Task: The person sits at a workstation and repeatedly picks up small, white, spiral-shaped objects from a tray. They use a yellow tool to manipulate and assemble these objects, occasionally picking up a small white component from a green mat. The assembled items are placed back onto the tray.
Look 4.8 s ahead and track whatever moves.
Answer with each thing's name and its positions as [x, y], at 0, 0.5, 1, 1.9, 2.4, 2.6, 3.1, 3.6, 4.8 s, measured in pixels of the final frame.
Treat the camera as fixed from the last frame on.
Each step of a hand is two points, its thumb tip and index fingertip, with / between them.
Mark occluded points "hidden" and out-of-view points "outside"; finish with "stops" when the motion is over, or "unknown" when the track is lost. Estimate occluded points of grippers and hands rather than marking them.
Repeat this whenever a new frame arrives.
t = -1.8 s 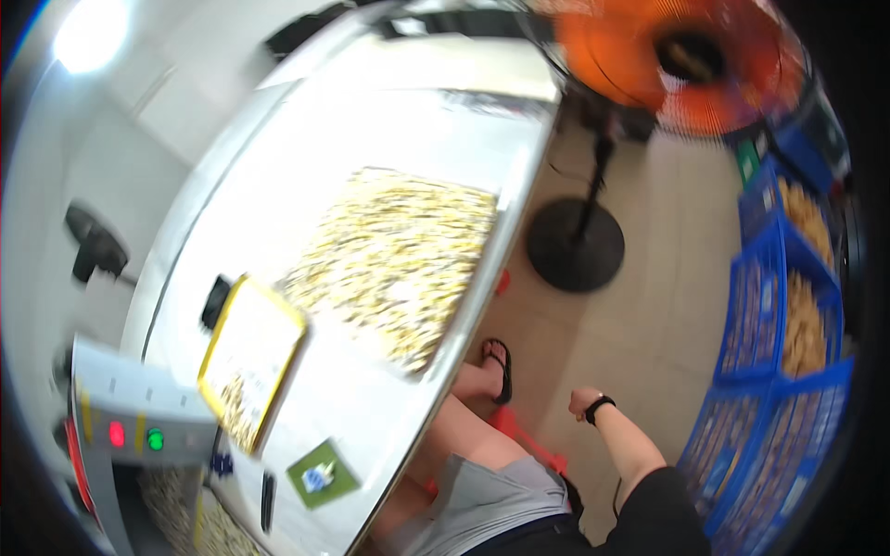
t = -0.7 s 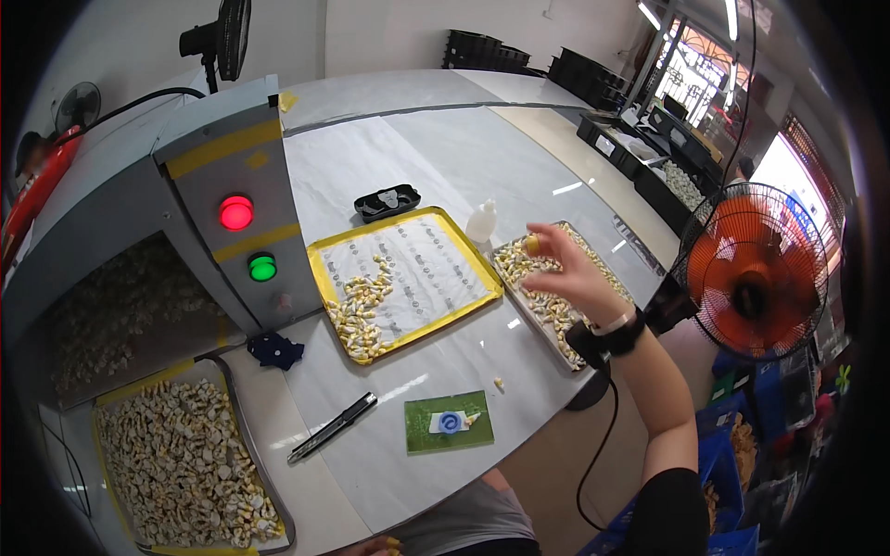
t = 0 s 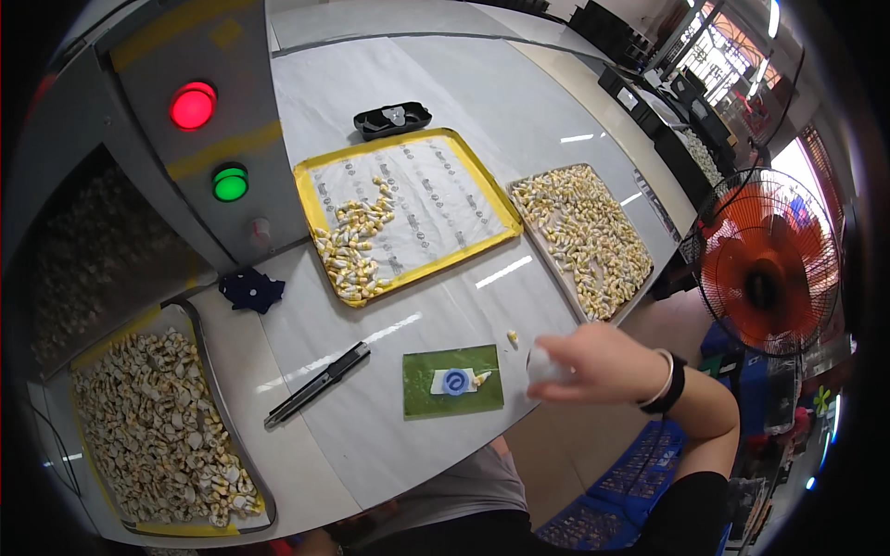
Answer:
small translucent glue bottle: [545, 366] [518, 395] [522, 399] [525, 394] [527, 396] [529, 393] [516, 146] [503, 150] [503, 150]
left hand: [392, 495]/[390, 488] [389, 494]/[386, 486] [388, 494]/[384, 484] [391, 497]/[386, 482] [392, 495]/[385, 479] [393, 495]/[387, 479] [406, 497]/[398, 479] [150, 321]/[135, 281] [121, 238]/[121, 213]
right hand: [538, 396]/[548, 362] [525, 418]/[535, 387] [533, 424]/[559, 395] [536, 423]/[566, 394] [540, 422]/[556, 394] [536, 416]/[549, 390] [511, 148]/[517, 142] [566, 312]/[574, 283] [532, 348]/[524, 339]

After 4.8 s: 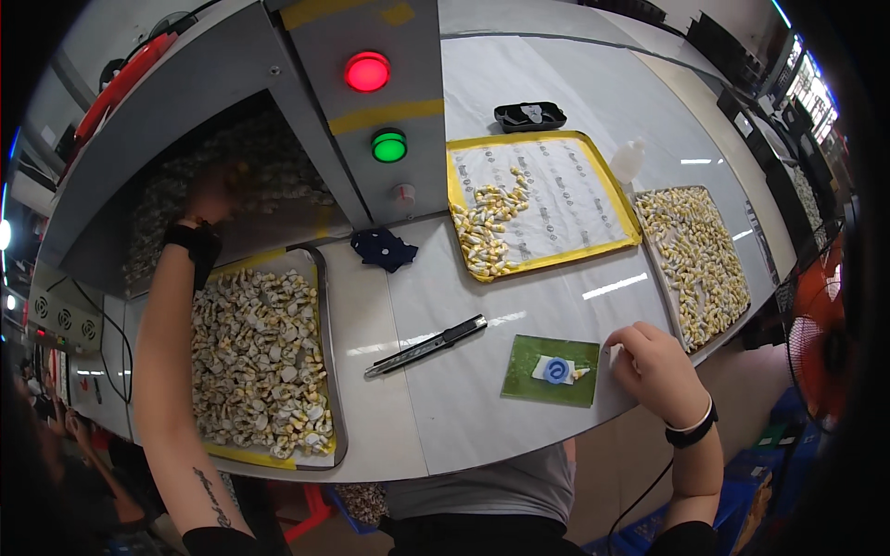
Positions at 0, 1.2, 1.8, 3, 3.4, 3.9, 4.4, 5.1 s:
small white and yellow figurine limb: [605, 347] [632, 361] [631, 362] [583, 391] [576, 387] [573, 404] [570, 423] [563, 461]
white and yellow figurine body: hidden hidden hidden [437, 480] [467, 468] [441, 445] [468, 446] [522, 458]
left hand: [243, 188]/[245, 166] [212, 187]/[206, 170] [236, 178]/[234, 153] [430, 496]/[442, 474] [472, 477]/[477, 456] [446, 447]/[466, 452] [441, 436]/[489, 454] [529, 479]/[534, 432]
right hand: [625, 357]/[620, 346] [640, 356]/[639, 351] [642, 356]/[640, 349] [596, 396]/[596, 384] [590, 396]/[589, 384] [580, 387]/[570, 375] [575, 429]/[574, 414] [570, 464]/[575, 446]

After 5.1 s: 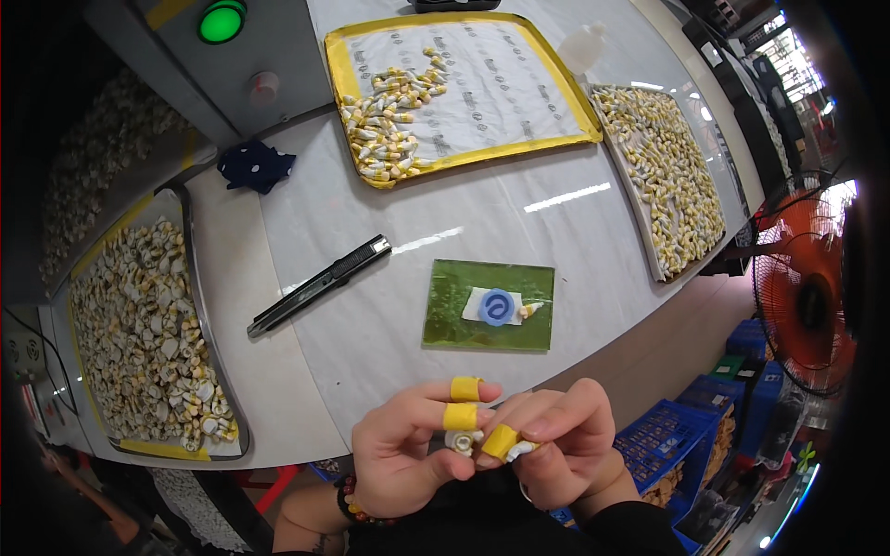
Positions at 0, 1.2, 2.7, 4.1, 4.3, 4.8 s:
small white and yellow figurine limb: [520, 449] [472, 478] [477, 472] [429, 447] [413, 456] [412, 444]
white and yellow figurine body: [462, 441] [458, 471] [443, 478] [407, 449] [394, 459] [391, 445]
left hand: [475, 470]/[476, 403] [458, 446]/[472, 471] [471, 497]/[439, 457] [369, 466]/[410, 427] [356, 471]/[397, 431] [337, 452]/[406, 424]
right hand: [530, 453]/[536, 425] [504, 460]/[492, 458] [492, 466]/[487, 469] [554, 122]/[539, 98] [462, 87]/[443, 75] [458, 82]/[460, 76]

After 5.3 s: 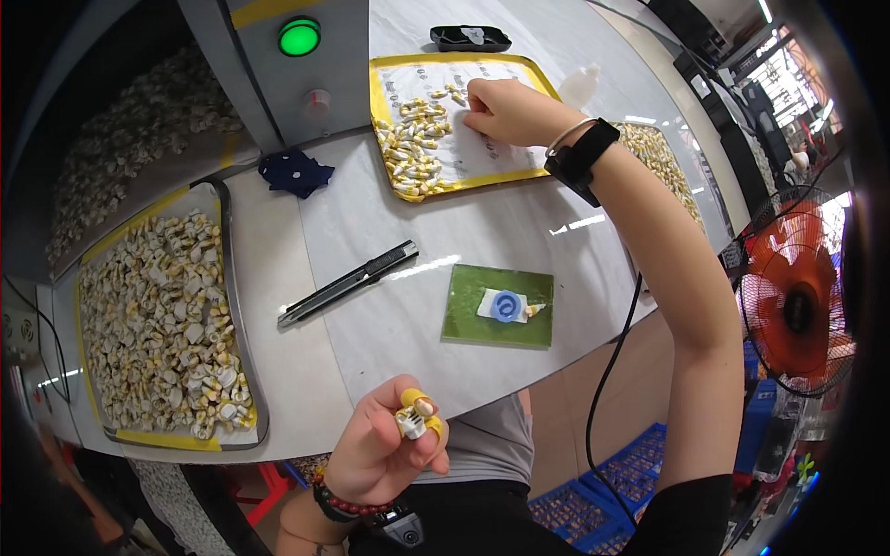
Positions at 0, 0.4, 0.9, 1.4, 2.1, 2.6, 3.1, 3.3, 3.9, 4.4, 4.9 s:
small white and yellow figurine limb: [431, 424] [422, 423] [444, 426] [460, 432] [474, 428] [487, 434] [493, 430] [494, 425] hidden hidden hidden
white and yellow figurine body: [410, 423] [403, 424] [424, 433] [438, 439] [451, 443] [467, 451] [481, 450] [483, 444] [477, 429] [469, 434] [475, 461]
small white and yellow figurine limb: hidden [479, 145] [532, 309] [519, 356] [488, 444] [485, 448] [490, 449] [490, 445] hidden hidden hidden
left hand: [356, 418]/[418, 408] [357, 431]/[407, 408] [405, 449]/[429, 412] [434, 467]/[433, 418] [468, 470]/[442, 425] [484, 471]/[462, 432] [483, 456]/[464, 436] [485, 455]/[466, 433] [449, 443]/[474, 426] [466, 464]/[458, 417] [486, 483]/[466, 439]
right hand: [469, 118]/[483, 113] [504, 157]/[487, 148] [550, 315]/[546, 302] [538, 316]/[532, 309] [504, 438]/[507, 427] [503, 439]/[501, 439] [496, 450]/[503, 443] [493, 445]/[504, 441] [493, 436]/[491, 399] [487, 431]/[480, 405] [519, 461]/[503, 455]

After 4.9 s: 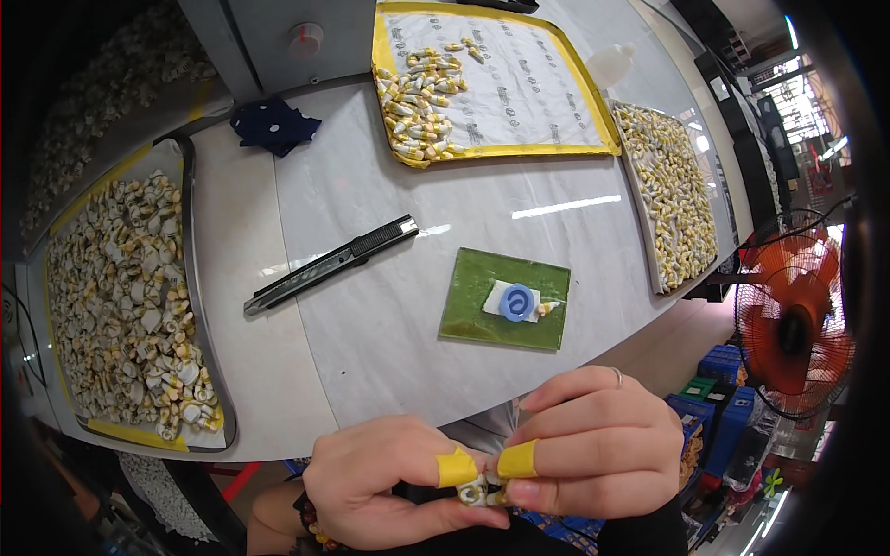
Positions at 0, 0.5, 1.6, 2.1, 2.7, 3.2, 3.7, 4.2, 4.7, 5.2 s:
white and yellow figurine body: [477, 491] [492, 509] [483, 463] [484, 472] [484, 476] [486, 479] [142, 408] hidden hidden hidden
left hand: [488, 514]/[468, 466] [495, 517]/[490, 484] [483, 474]/[476, 421] [489, 488]/[472, 458] [474, 483]/[472, 476] [471, 493]/[470, 483] [147, 432]/[122, 398] [117, 375]/[101, 315] [85, 329]/[72, 275] [76, 194]/[68, 179]
right hand: [526, 490]/[512, 487] [521, 495]/[516, 486] [490, 452]/[490, 435] [497, 454]/[496, 452] [494, 503]/[501, 471] [503, 503]/[504, 476] [475, 511]/[498, 460] [508, 465]/[524, 425] [509, 447]/[523, 423] [532, 443]/[542, 426]

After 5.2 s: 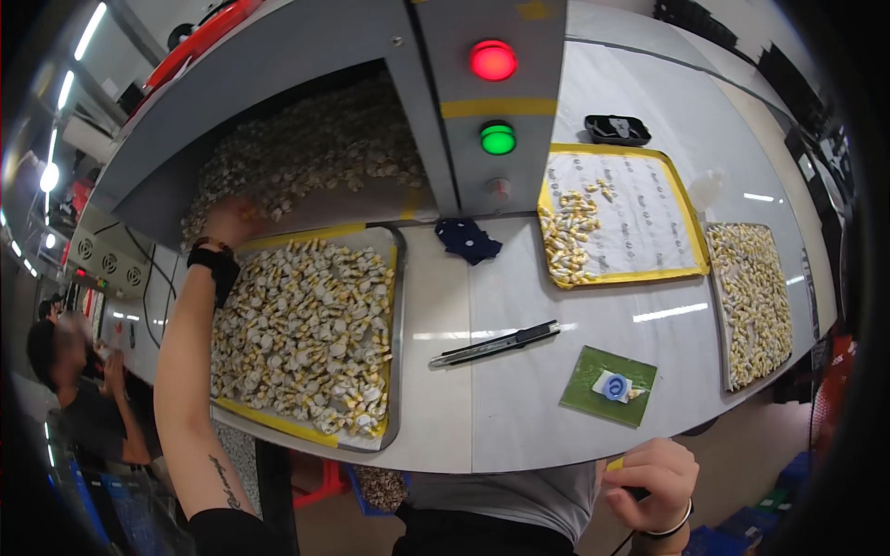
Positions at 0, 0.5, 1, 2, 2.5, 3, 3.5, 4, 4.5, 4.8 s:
white and yellow figurine body: hidden hidden [484, 474] [511, 453] [554, 455] [563, 477] [558, 463] [519, 479] [510, 469] [504, 469]
small white and yellow figurine limb: hidden hidden hidden [620, 391] [578, 472] [571, 471] [546, 484] [521, 494] [516, 480] [511, 481]
left hand: [257, 225]/[248, 209] [268, 434]/[287, 428] [460, 438]/[482, 487] [502, 470]/[526, 441] [535, 457]/[566, 438] [551, 458]/[558, 480] [551, 471]/[563, 466] [508, 479]/[519, 470] [497, 468]/[512, 459] [489, 481]/[514, 454]
right hand: [601, 486]/[612, 476] [688, 286]/[685, 275] [607, 229]/[606, 222] [637, 413]/[632, 395] [591, 473]/[591, 468] [592, 464]/[585, 471] [607, 470]/[597, 459] [745, 327]/[747, 323] [751, 332]/[752, 323] [757, 330]/[755, 319]

